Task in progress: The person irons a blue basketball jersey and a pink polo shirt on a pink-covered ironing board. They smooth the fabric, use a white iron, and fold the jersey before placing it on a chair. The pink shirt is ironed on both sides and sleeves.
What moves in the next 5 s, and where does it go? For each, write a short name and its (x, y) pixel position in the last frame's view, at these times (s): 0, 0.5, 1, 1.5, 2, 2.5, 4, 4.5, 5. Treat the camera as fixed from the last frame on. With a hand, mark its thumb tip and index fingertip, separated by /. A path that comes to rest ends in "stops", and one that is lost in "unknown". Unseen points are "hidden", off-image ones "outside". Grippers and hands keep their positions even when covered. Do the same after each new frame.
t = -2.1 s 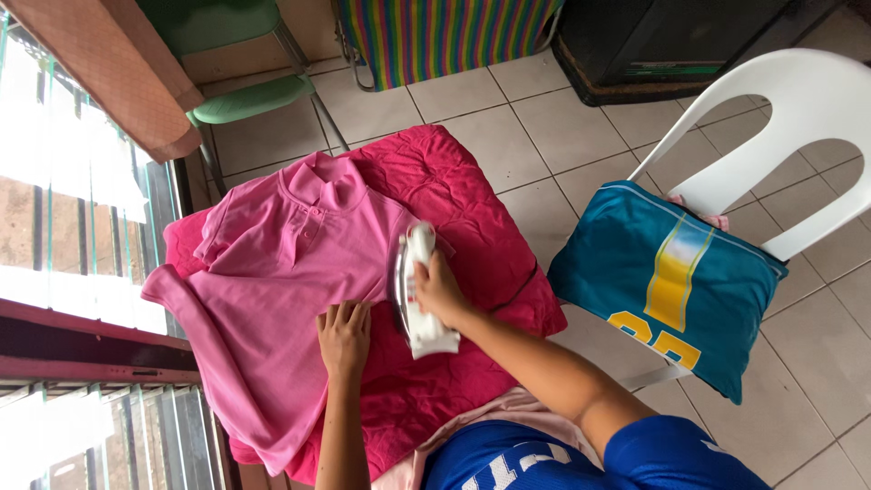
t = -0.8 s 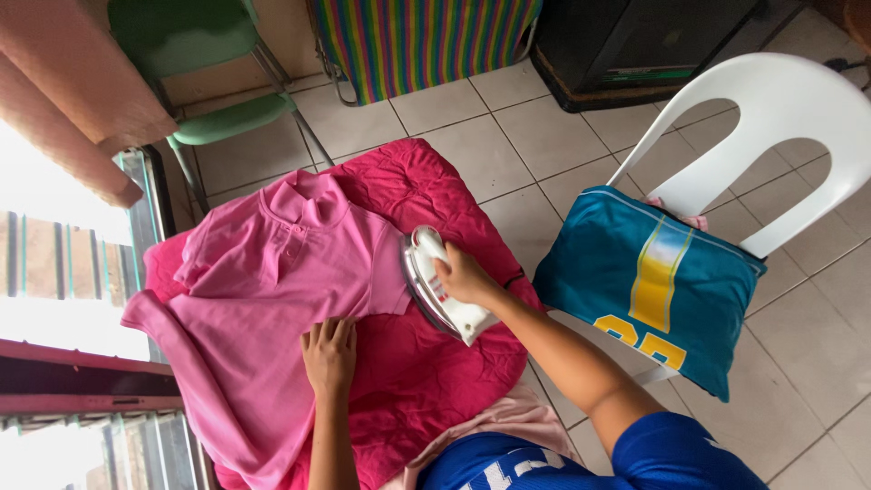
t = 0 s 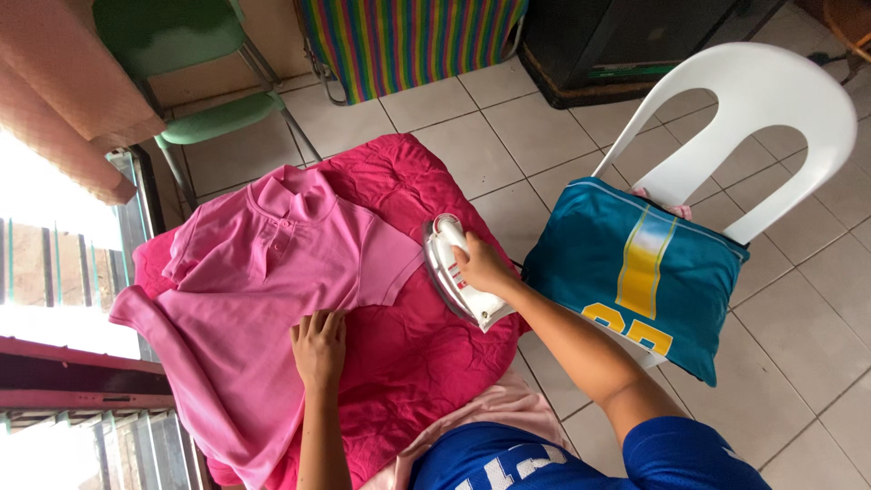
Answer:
white clothes iron: (464, 274) (417, 265) (418, 301) (410, 280) (403, 265) (401, 258) (467, 257) (506, 256) (428, 283)
left hand: (340, 319)/(341, 310) (341, 316)/(341, 307) (342, 316)/(342, 308) (342, 316)/(341, 308) (338, 315)/(337, 307) (338, 315)/(338, 309) (411, 269)/(407, 255) (420, 253)/(420, 238) (364, 318)/(352, 294)
right hand: (452, 251)/(462, 250) (408, 239)/(419, 237) (405, 272)/(416, 273) (396, 252)/(400, 254) (388, 237)/(390, 243) (389, 228)/(392, 238) (461, 234)/(468, 241) (498, 239)/(500, 241) (416, 256)/(418, 261)

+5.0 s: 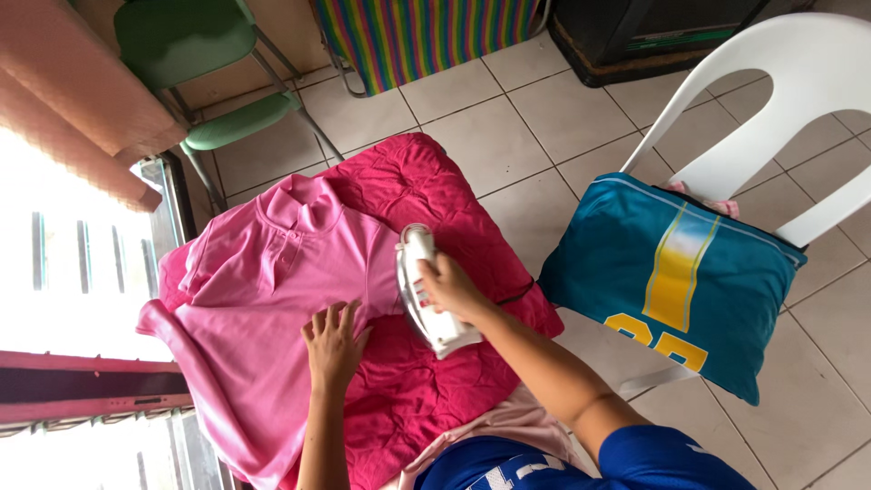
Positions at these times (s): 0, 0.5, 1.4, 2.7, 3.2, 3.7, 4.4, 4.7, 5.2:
white clothes iron: (433, 291) (410, 263) (403, 261) (458, 281) (415, 256) (419, 251) (425, 268) (408, 241) (432, 286)
left hand: (369, 327)/(356, 303) (345, 331)/(350, 318) (346, 328)/(351, 314) (383, 322)/(380, 301) (384, 324)/(380, 306) stops
right hand: (419, 265)/(423, 269) (396, 226)/(400, 227) (390, 228)/(396, 234) (443, 257)/(451, 259) (397, 231)/(408, 232) (401, 222)/(411, 225) (406, 238)/(416, 241) (390, 211)/(401, 214) (412, 257)/(424, 252)

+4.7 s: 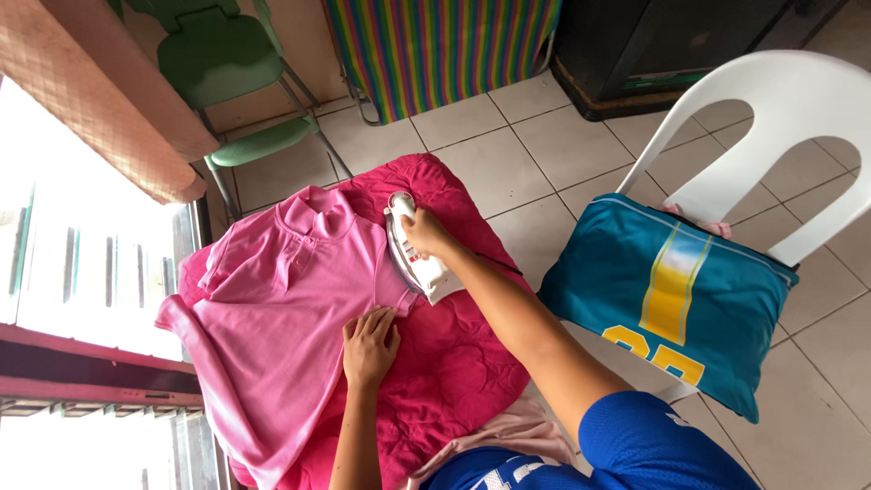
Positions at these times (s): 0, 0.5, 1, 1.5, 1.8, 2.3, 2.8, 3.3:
white clothes iron: (418, 248) (440, 291) (421, 259) (432, 283) (419, 256) (428, 282) (441, 294) (417, 244)
right hand: (401, 218)/(412, 222) (421, 262)/(433, 259) (407, 232)/(418, 214) (420, 263)/(425, 239) (406, 231)/(416, 206) (417, 258)/(426, 233) (430, 270)/(435, 243) (403, 218)/(415, 195)

